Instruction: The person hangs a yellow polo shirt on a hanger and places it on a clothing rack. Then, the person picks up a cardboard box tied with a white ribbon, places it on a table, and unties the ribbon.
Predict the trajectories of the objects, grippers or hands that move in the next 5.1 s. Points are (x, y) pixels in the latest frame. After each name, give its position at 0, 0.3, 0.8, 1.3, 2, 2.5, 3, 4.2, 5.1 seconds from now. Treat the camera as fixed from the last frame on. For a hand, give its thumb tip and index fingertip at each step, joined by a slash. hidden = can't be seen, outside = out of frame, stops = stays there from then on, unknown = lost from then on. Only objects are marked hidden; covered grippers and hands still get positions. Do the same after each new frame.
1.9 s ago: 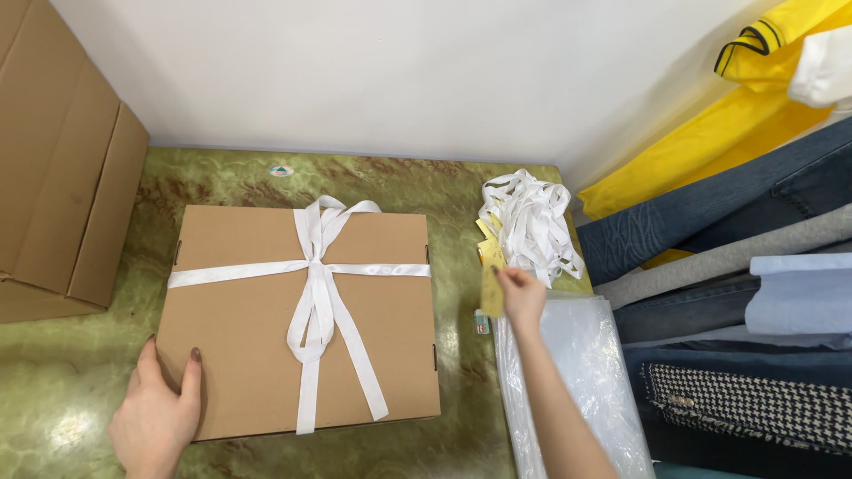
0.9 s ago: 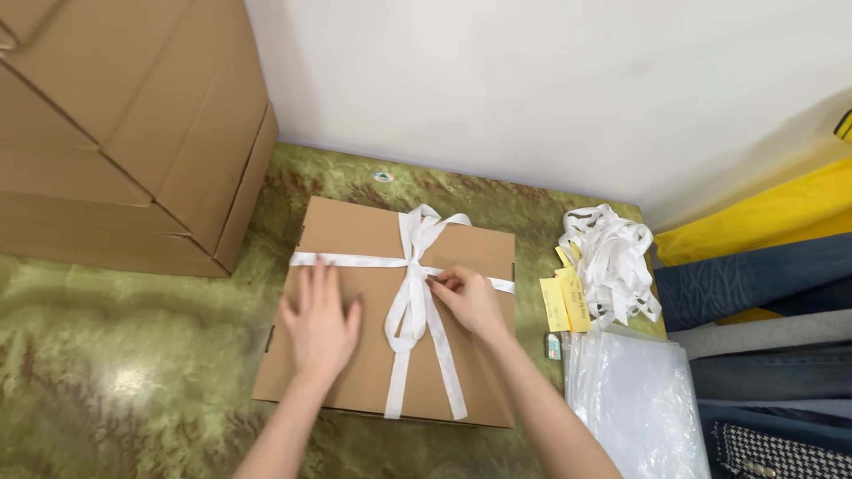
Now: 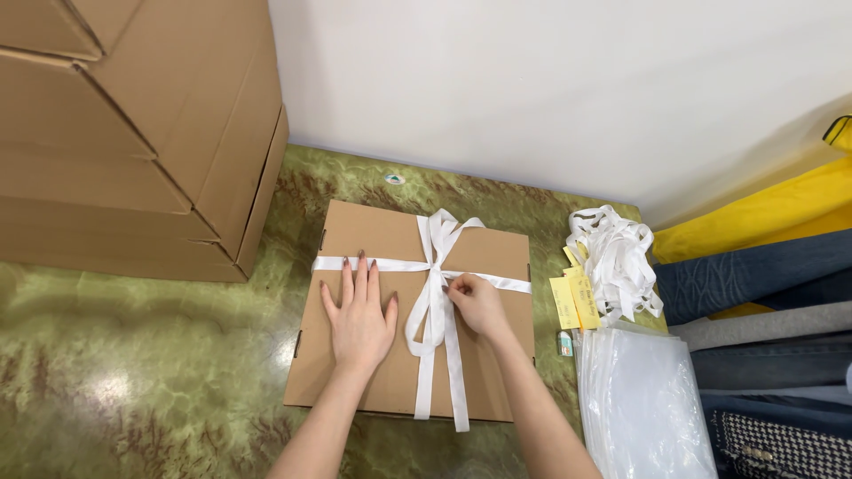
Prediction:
right hand: (449, 293)/(450, 294) (481, 342)/(478, 346) (559, 423)/(563, 427) (452, 296)/(457, 295) (475, 308)/(483, 297) (444, 265)/(444, 271) (510, 131)/(499, 129) (419, 325)/(419, 324) (444, 292)/(455, 288)

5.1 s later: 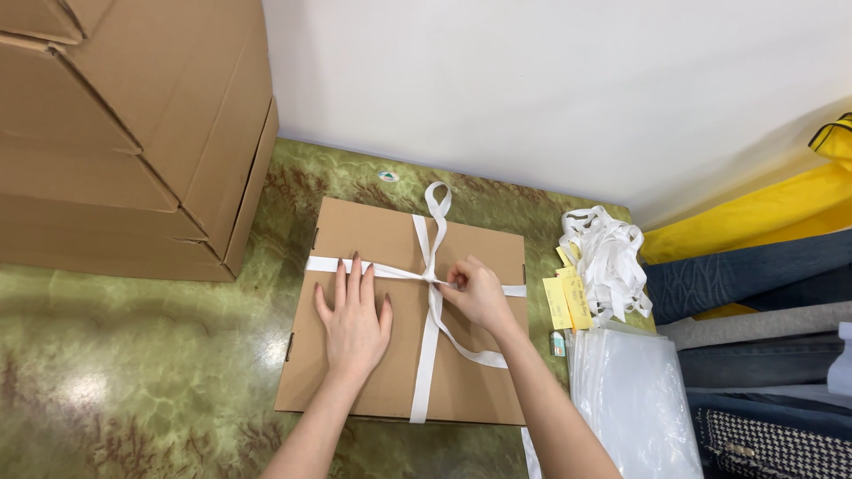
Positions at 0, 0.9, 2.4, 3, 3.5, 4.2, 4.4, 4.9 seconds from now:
long white ribbon: (430, 278) (432, 298) (422, 298) (425, 298) (427, 300) (425, 309) (423, 305) (428, 298)
left hand: (385, 299)/(371, 271) (429, 290)/(426, 290) (412, 289)/(411, 290) (420, 286)/(416, 290) (418, 266)/(420, 270) (419, 295)/(418, 299) (420, 285)/(419, 289) (436, 265)/(431, 270)
right hand: (441, 290)/(452, 286) (445, 316)/(452, 312) (440, 311)/(455, 310) (442, 314)/(453, 315) (443, 317)/(453, 319) (444, 321)/(453, 323) stops

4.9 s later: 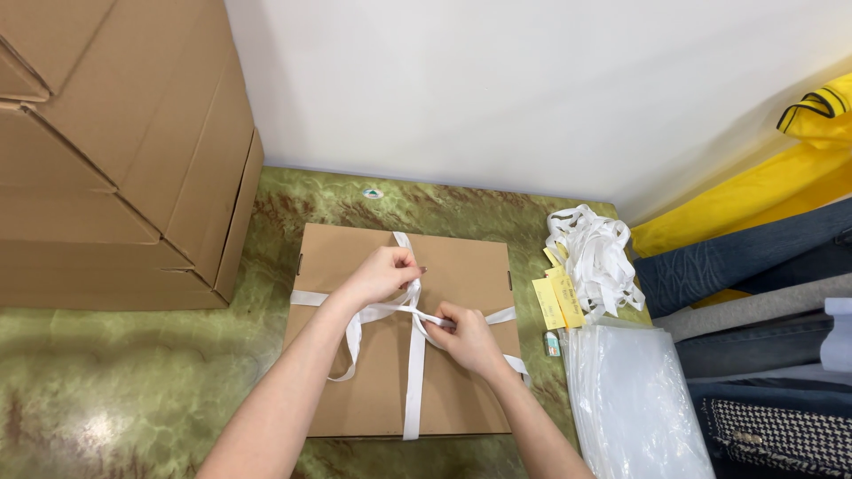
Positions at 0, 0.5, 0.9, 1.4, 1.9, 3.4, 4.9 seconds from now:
long white ribbon: (413, 307) (413, 307) (409, 302) (409, 299) (411, 300) (414, 315) (424, 328)
left hand: (417, 275)/(413, 279) (429, 254)/(429, 252) (435, 236)/(434, 230) (425, 237)/(427, 231) (415, 248)/(416, 217) (403, 313)/(402, 286) (404, 332)/(404, 332)
right hand: (430, 332)/(438, 333) (428, 330)/(434, 332) (423, 301)/(425, 278) (431, 274)/(432, 276) (467, 256)/(468, 257) (524, 156)/(518, 132) (435, 324)/(434, 323)

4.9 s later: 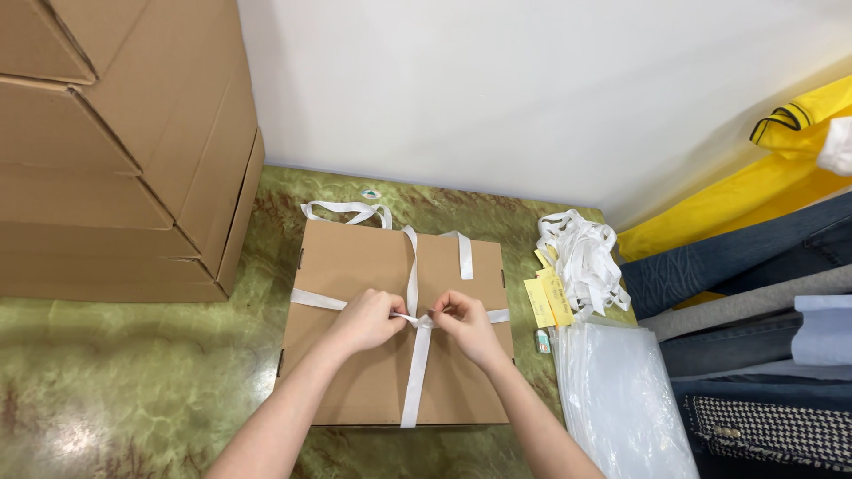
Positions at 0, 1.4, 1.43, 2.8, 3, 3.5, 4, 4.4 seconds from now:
long white ribbon: (421, 321) (420, 319) (420, 317) (405, 312) (407, 309) (408, 306) (388, 335) (381, 321)
flat brown cardboard box: (397, 321) (397, 321) (397, 321) (398, 325) (399, 327) (403, 325) (403, 331) (408, 343)
left hand: (402, 324)/(401, 325) (402, 328)/(399, 334) (403, 327)/(399, 333) (401, 315)/(395, 316) (394, 318)/(384, 297) (364, 396)/(366, 393) outside (240, 416)/(188, 398)
right hand: (432, 317)/(431, 316) (467, 285)/(469, 284) (456, 302)/(462, 302) outside (439, 377)/(439, 355) (443, 317)/(447, 305) (405, 324)/(416, 328) (407, 325)/(417, 345)

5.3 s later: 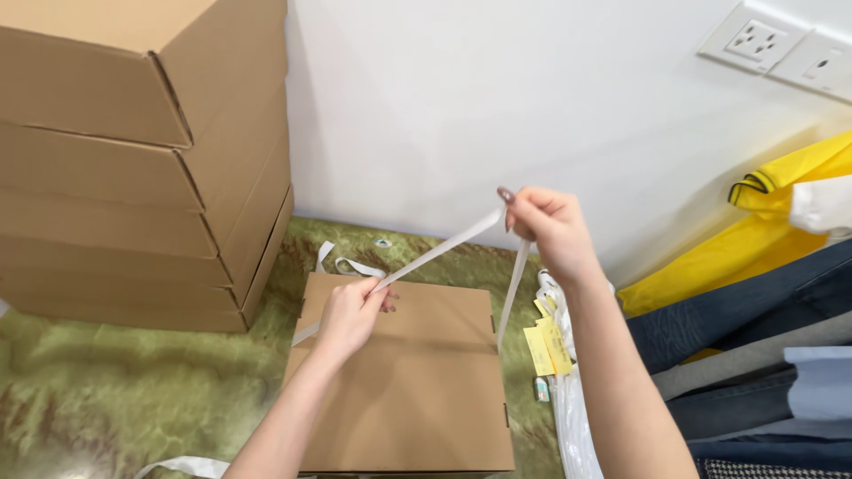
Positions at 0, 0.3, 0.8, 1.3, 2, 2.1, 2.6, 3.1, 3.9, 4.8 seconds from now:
long white ribbon: (453, 242) (508, 175) (571, 125) (603, 149) (651, 266) (644, 274) (546, 316) (543, 309) (568, 295) (630, 278)
flat brown cardboard box: (398, 373) (400, 370) (435, 351) (437, 343) (436, 345) (434, 342) (449, 387) (449, 387) (439, 389) (434, 391)
left hand: (385, 289)/(392, 301) (452, 276)/(454, 255) (542, 266)/(545, 260) (576, 280)/(574, 297) (519, 293)/(492, 317) (516, 286)/(493, 309) (560, 270)/(537, 297) (559, 270)/(533, 297) (520, 301)/(515, 337) (520, 311)/(497, 320)
right hand: (505, 196)/(504, 225) (545, 111)/(539, 151) (611, 55)/(599, 102) (660, 62)/(644, 105) outside (809, 246)/(812, 254) (592, 312)/(612, 260) (539, 299)/(539, 312) (602, 265)/(611, 301) (749, 254)/(733, 282)

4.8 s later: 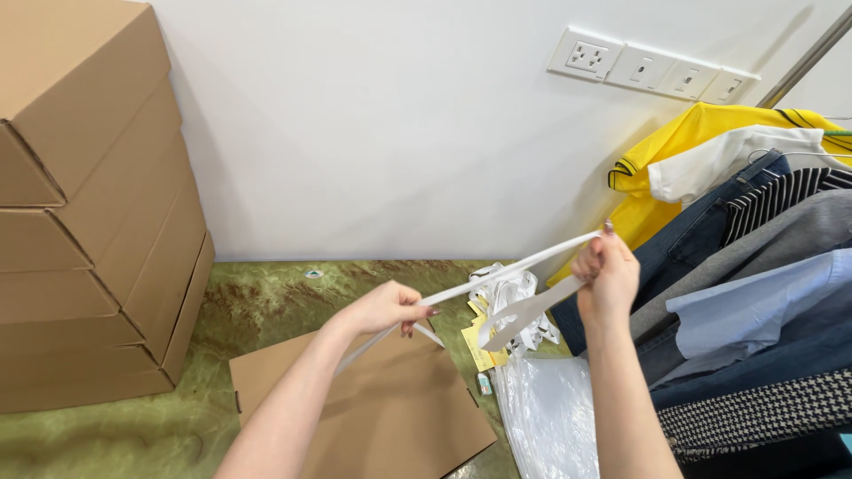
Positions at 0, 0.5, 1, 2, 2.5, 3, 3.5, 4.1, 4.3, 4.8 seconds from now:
long white ribbon: (519, 266) (515, 262) (482, 263) (542, 264) (587, 282) (467, 277) (523, 249) (466, 289) (466, 297) (445, 327)
left hand: (434, 314)/(415, 326) (447, 241)/(427, 271) (531, 165)/(516, 204) (517, 345)/(502, 354) (446, 276)/(422, 290) (485, 229)/(464, 259) (536, 257)/(520, 280) (403, 283)/(412, 288) (400, 322)/(404, 313) (480, 363)/(479, 337)
right hand: (605, 229)/(597, 255) (594, 287)/(586, 294) (477, 289)/(507, 240) (601, 154)/(595, 215) (764, 239)/(748, 279) (495, 360)/(496, 362) (450, 340)/(473, 259) (489, 295)/(498, 314) (489, 297)/(494, 306) (425, 320)/(450, 327)

